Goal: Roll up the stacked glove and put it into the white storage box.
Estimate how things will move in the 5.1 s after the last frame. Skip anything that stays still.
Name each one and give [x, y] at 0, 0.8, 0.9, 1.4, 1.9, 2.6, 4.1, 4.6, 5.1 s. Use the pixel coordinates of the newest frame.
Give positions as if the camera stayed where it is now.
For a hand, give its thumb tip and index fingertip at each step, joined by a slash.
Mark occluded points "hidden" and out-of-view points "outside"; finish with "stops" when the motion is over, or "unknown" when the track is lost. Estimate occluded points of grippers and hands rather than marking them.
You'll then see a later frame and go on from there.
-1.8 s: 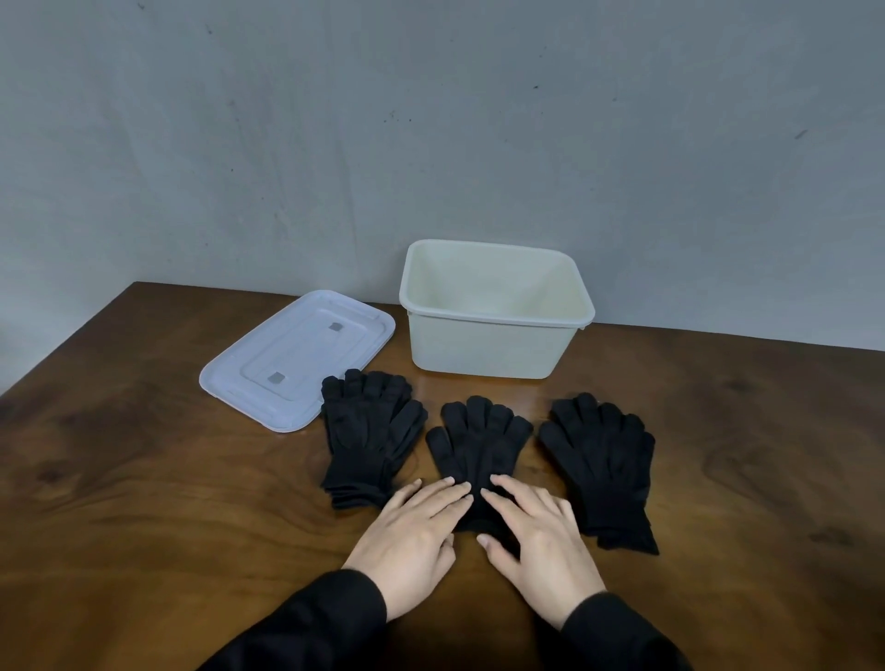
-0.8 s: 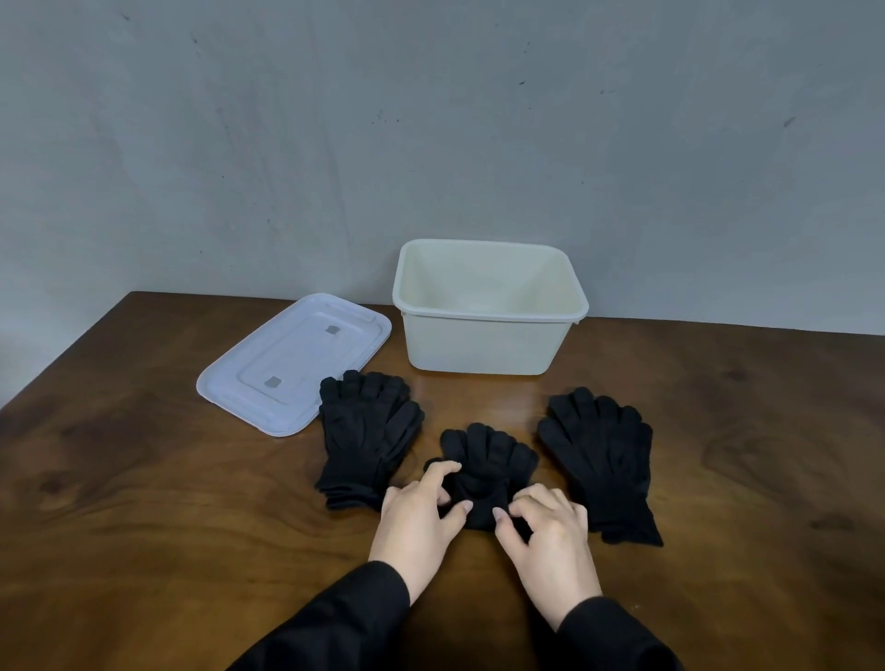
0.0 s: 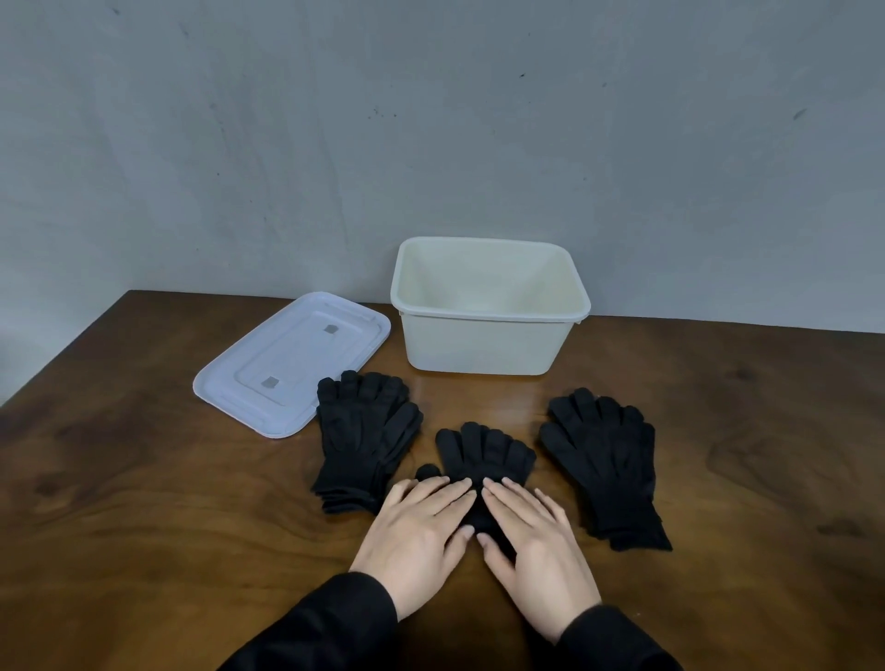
stacked pair of black gloves: [480, 475] [479, 493] [480, 493] [480, 495] [479, 496] [480, 279] [415, 301] stops
black knit glove: [607, 463] [607, 463] [607, 463] [607, 463] [607, 463] [607, 463] [607, 463] [607, 463] [599, 415]
left hand: [468, 528]/[473, 497] [472, 492]/[470, 467] [462, 493]/[467, 480] [471, 512]/[477, 484] [472, 524]/[476, 483] [347, 392]/[357, 379] [376, 502]/[378, 463] [366, 493]/[367, 458] [346, 485]/[364, 459]
right hand: [483, 535]/[483, 493] [492, 498]/[497, 471] [494, 502]/[496, 480] [493, 513]/[486, 486] [498, 521]/[486, 485] [517, 304]/[502, 274] [581, 477]/[582, 474] [611, 510]/[592, 492] [603, 409]/[593, 413]

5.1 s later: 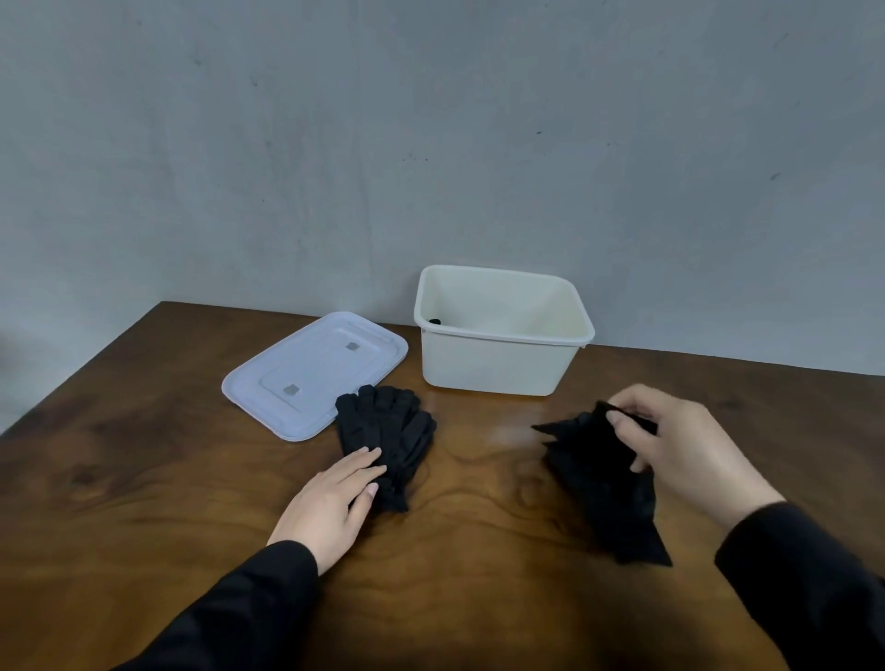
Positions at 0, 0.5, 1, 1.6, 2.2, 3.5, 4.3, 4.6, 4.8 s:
black knit glove: [603, 432] [497, 437] [494, 482] [488, 488] [488, 484] [490, 482] [489, 492] stops
black knit glove: [384, 440] [384, 440] [393, 421] [518, 409] [488, 476] [491, 477] [490, 489] stops
left hand: [372, 483]/[385, 463] [372, 485]/[383, 472] [380, 432]/[392, 423] [466, 567]/[485, 552] [463, 562]/[473, 556] [483, 557]/[484, 507] [479, 509]/[477, 479] [475, 525]/[478, 504] [470, 539]/[488, 520]
right hand: [610, 416]/[602, 419] [502, 466]/[493, 451] [469, 527]/[471, 492] [541, 373]/[519, 378] [487, 554]/[476, 515] [506, 538]/[492, 507] [498, 507]/[520, 535] [505, 513]/[517, 513] [506, 527]/[496, 512]

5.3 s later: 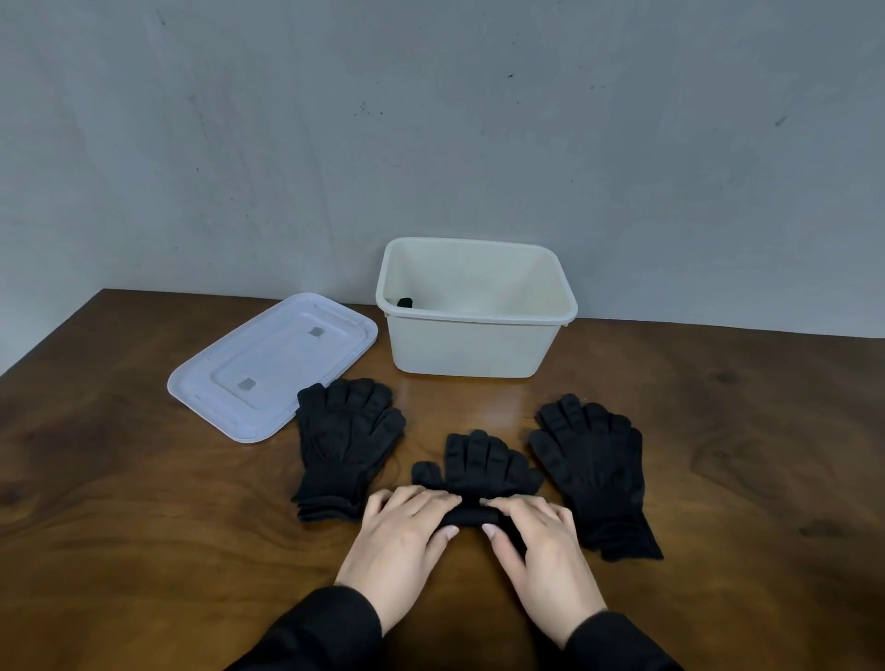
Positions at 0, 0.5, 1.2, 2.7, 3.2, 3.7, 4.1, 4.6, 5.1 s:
black knit glove: [474, 491] [477, 490] [480, 503] [443, 258] [426, 306] stops
black knit glove: [474, 491] [477, 490] [480, 503] [442, 258] [425, 306] stops
black knit glove: [596, 472] [596, 472] [596, 472] [596, 472] [596, 472] [596, 472] [596, 472] [595, 464] [495, 385]
left hand: [456, 526]/[461, 499] [459, 492]/[452, 473] [470, 499]/[472, 475] [321, 410]/[331, 418] [320, 408]/[336, 423] [332, 448]/[341, 440] [362, 508]/[360, 462] [354, 503]/[358, 459] [341, 493]/[357, 466]
right hand: [487, 527]/[482, 503] [496, 510]/[496, 488] [495, 508]/[489, 486] [470, 256]/[462, 251] [448, 307]/[440, 304] [512, 303]/[507, 315] [603, 546]/[587, 510] [615, 491]/[601, 484] [513, 342]/[501, 351]

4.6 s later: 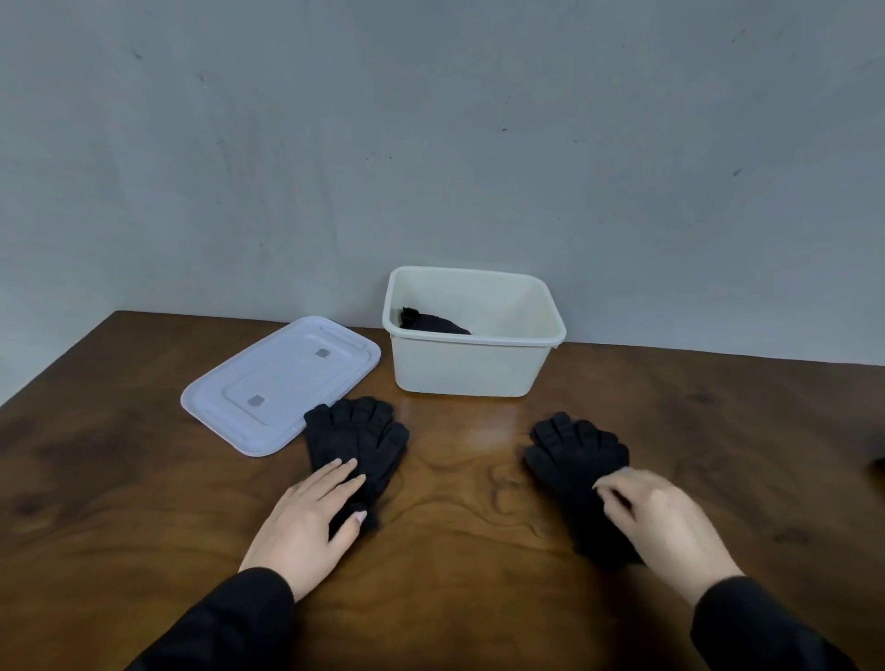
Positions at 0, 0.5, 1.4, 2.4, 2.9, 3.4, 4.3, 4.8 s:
black knit glove: [585, 477] [491, 401] [467, 483] [454, 490] [459, 486] stops
black knit glove: [355, 452] [355, 452] [365, 444] [478, 422] [462, 478] stops
left hand: [363, 510]/[365, 471] [350, 502]/[364, 478] [352, 452]/[363, 446] [433, 573]/[450, 551] [432, 571]/[448, 561] [428, 554]/[435, 538] [451, 570]/[456, 529] [452, 527]/[458, 518]
right hand: [603, 498]/[591, 491] [511, 359]/[500, 367] [439, 528]/[443, 486] [491, 442]/[471, 417] [464, 545]/[441, 519] [468, 536]/[460, 512] [477, 560]/[463, 521] [474, 531]/[463, 513]

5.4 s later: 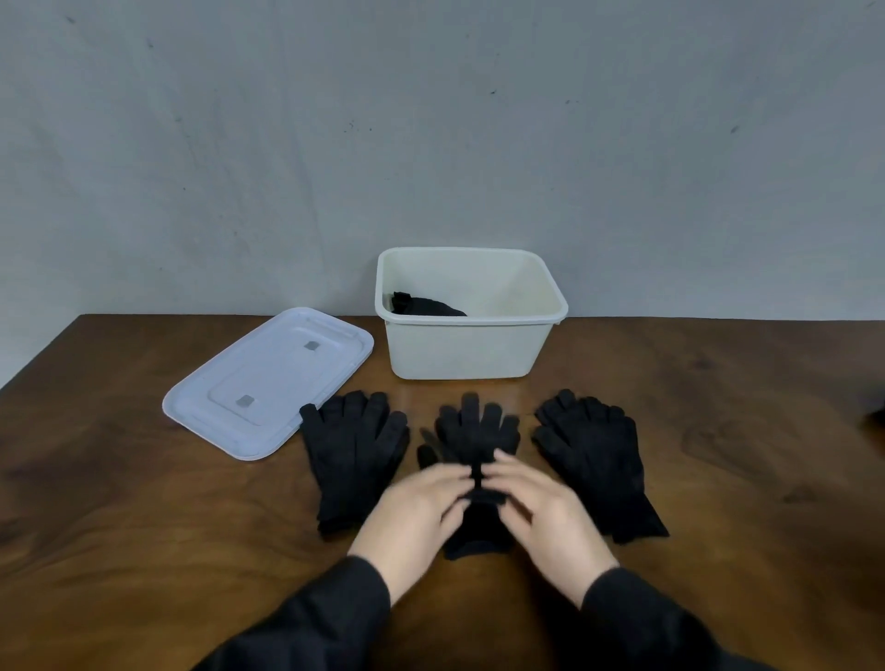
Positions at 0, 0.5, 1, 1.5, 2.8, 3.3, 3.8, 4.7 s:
black knit glove: [476, 477] [475, 486] [482, 490] [485, 487] [487, 492] [483, 490] [480, 487] [476, 485]
black knit glove: [473, 454] [475, 481] [482, 485] [484, 484] [486, 492] [483, 491] stops
left hand: [464, 506]/[477, 480] [474, 552]/[473, 538] [484, 588]/[478, 531] [472, 533]/[469, 534] [468, 519]/[462, 512] [463, 505]/[470, 475] [471, 519]/[475, 496] [471, 525]/[475, 486]
right hand: [498, 505]/[478, 478] [503, 548]/[492, 539] [498, 566]/[481, 533] [504, 531]/[496, 526] [500, 527]/[493, 508] [499, 499]/[500, 483] [495, 512]/[489, 492] [498, 537]/[472, 490]

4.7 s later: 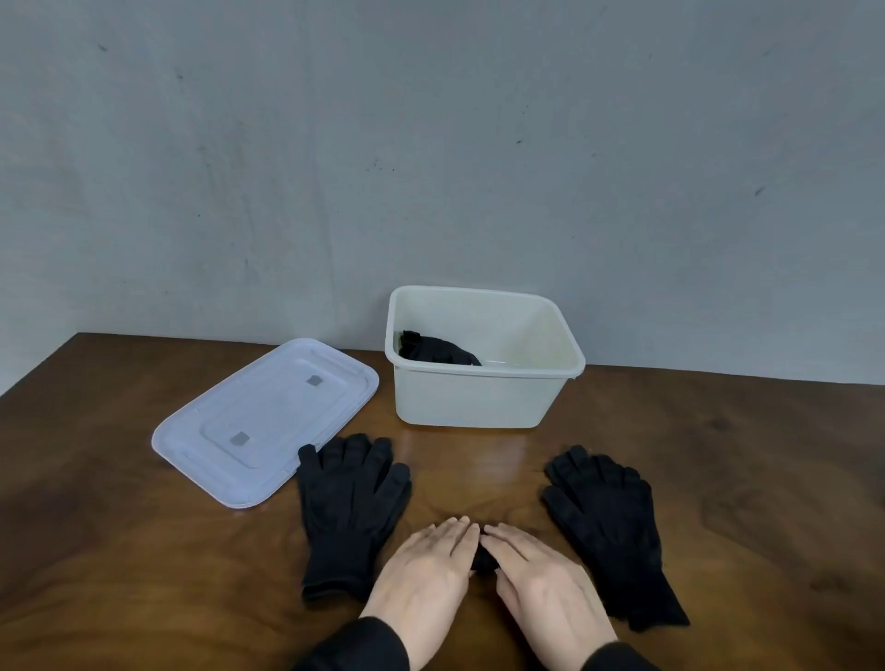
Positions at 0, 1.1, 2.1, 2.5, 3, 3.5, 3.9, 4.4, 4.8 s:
black knit glove: [610, 526] [610, 526] [610, 526] [616, 518] [650, 499] [519, 467] [480, 538] [485, 557] [485, 557]
black knit glove: [350, 509] [350, 509] [350, 509] [350, 509] [350, 509] [350, 509] [354, 511] [479, 533] [524, 460]
left hand: [474, 597]/[479, 551] [360, 495]/[367, 490] [371, 590]/[372, 539] [353, 575]/[367, 533] [349, 566]/[362, 532] [345, 563]/[358, 535] [335, 547]/[346, 535] [484, 582]/[510, 535] [454, 635]/[475, 610]
right hand: [503, 612]/[476, 556] [497, 385]/[503, 395] [642, 602]/[618, 579] [640, 613]/[624, 596] [682, 482]/[673, 480] [526, 488]/[515, 475] [476, 625]/[473, 614] [510, 532]/[502, 516] [544, 408]/[527, 409]

